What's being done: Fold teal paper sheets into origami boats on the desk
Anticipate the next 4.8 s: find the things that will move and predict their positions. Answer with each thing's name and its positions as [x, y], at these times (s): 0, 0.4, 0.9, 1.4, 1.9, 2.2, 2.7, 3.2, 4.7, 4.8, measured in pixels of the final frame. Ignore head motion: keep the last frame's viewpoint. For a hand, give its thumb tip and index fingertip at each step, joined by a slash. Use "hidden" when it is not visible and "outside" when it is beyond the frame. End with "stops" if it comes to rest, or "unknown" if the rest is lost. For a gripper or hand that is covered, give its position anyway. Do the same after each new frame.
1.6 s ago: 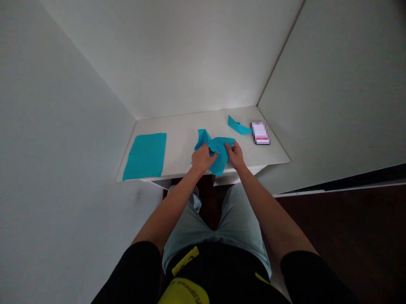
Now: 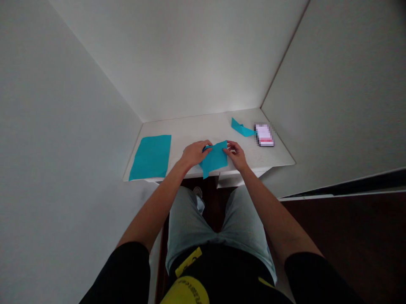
left hand: [211, 149]/[212, 148] [210, 156]/[212, 148] [198, 152]/[197, 151] [203, 152]/[200, 144] [213, 163]/[208, 151] [206, 165]/[200, 150] [201, 168]/[203, 157] [196, 147]/[196, 153] [220, 147]/[216, 138] [217, 144]/[212, 135]
right hand: [224, 150]/[226, 143] [227, 147]/[228, 149] [229, 146]/[231, 150] [224, 143]/[226, 145] [210, 157]/[209, 149] [222, 156]/[222, 146] [225, 157]/[223, 147] [222, 159]/[230, 142] [221, 161]/[225, 145] [220, 162]/[226, 145]

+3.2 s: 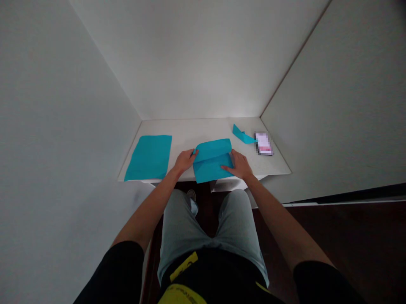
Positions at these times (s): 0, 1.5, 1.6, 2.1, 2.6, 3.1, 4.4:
teal paper sheet: [213, 160] [208, 158] [207, 160] [208, 160] [209, 161] [207, 159] [206, 152]
left hand: [198, 150]/[196, 156] [220, 152]/[217, 143] [217, 149]/[213, 139] [222, 149]/[221, 139] [225, 140]/[219, 130] [216, 155]/[208, 144] [207, 154]/[201, 146]
right hand: [222, 164]/[230, 147] [221, 166]/[226, 150] [220, 167]/[226, 150] [220, 167]/[226, 151] [220, 168]/[225, 151] [220, 167]/[225, 152] [203, 155]/[209, 147]

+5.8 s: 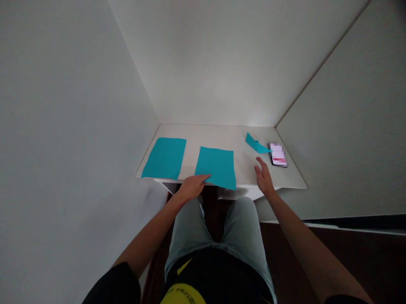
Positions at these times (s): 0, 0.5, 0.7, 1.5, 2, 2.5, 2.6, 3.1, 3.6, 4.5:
teal paper sheet: [216, 166] [162, 140] [159, 148] [164, 159] stops
teal origami boat paper: [257, 145] [257, 145] [257, 145] [256, 145] [230, 152] [221, 163] stops
left hand: [204, 182]/[210, 176] [146, 159]/[146, 156] [150, 167]/[154, 163] [205, 220]/[207, 221] [208, 185]/[208, 181] [216, 170]/[214, 159] [217, 173]/[216, 160] [215, 171]/[219, 165] [212, 167]/[216, 162] [211, 165]/[214, 165]
right hand: [255, 166]/[256, 157] [258, 167]/[257, 160] [257, 167]/[256, 161] [254, 153]/[261, 145] [236, 160]/[233, 161] [229, 166]/[226, 165] [228, 166]/[227, 165] [232, 159]/[233, 163] stops

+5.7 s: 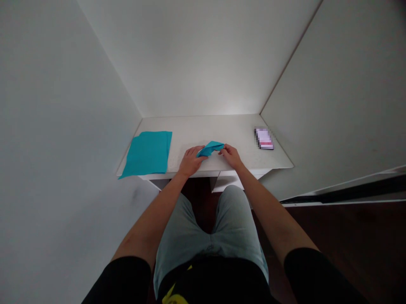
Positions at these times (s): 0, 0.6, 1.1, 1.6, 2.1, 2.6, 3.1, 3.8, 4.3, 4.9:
left hand: [202, 159]/[208, 158] [203, 157]/[204, 149] [203, 158]/[204, 158] [201, 157]/[199, 149] [193, 151]/[191, 142] [192, 153]/[195, 147] [192, 153]/[195, 151] [191, 148]/[191, 148] [184, 147]/[183, 143] [182, 148]/[187, 144]
right hand: [221, 150]/[221, 152] [220, 156]/[220, 158] [223, 149]/[222, 142] [220, 146]/[219, 147] [221, 149]/[218, 144] [220, 148]/[218, 145] [213, 156]/[217, 143] [219, 152]/[220, 140] [220, 149]/[222, 139] [222, 147]/[221, 145]

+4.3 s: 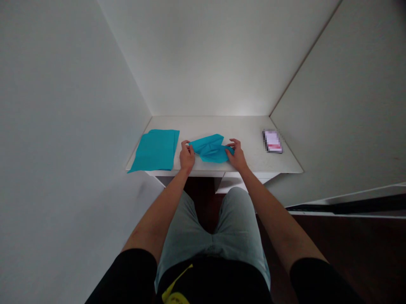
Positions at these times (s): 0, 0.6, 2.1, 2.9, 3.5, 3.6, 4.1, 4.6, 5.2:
teal origami boat paper: [211, 149] [211, 149] [213, 151] [213, 154] [214, 152] [214, 152] [213, 154] [212, 155] [212, 157]
left hand: [190, 146]/[190, 142] [189, 147]/[193, 144] [192, 145]/[193, 147] [198, 146]/[195, 139] [202, 149]/[203, 146] [202, 149]/[203, 146] [209, 157]/[208, 148] [220, 161]/[217, 150] [219, 161]/[214, 148]
right hand: [227, 150]/[229, 140] [229, 148]/[227, 146] [232, 145]/[232, 146] [227, 151]/[233, 135] [228, 146]/[227, 142] [228, 145]/[227, 143] [222, 151]/[223, 153] [220, 153]/[217, 151] [210, 145]/[213, 139]

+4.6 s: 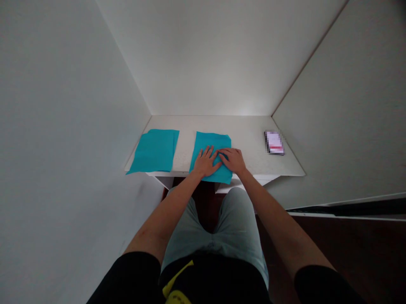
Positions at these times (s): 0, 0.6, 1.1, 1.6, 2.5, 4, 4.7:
teal origami boat paper: [212, 156] [212, 158] [214, 158] [212, 156] [210, 149] [208, 152] [226, 177]
left hand: [220, 162]/[217, 151] [219, 162]/[214, 149] [210, 146]/[207, 136] [211, 144]/[203, 136] [213, 154]/[211, 145] [196, 135]/[198, 140] [201, 168]/[200, 167]
right hand: [220, 155]/[217, 152] [209, 146]/[213, 139] [210, 145]/[215, 138] [212, 162]/[216, 152] [212, 151]/[212, 145] [235, 158]/[236, 138] [253, 167]/[256, 172]

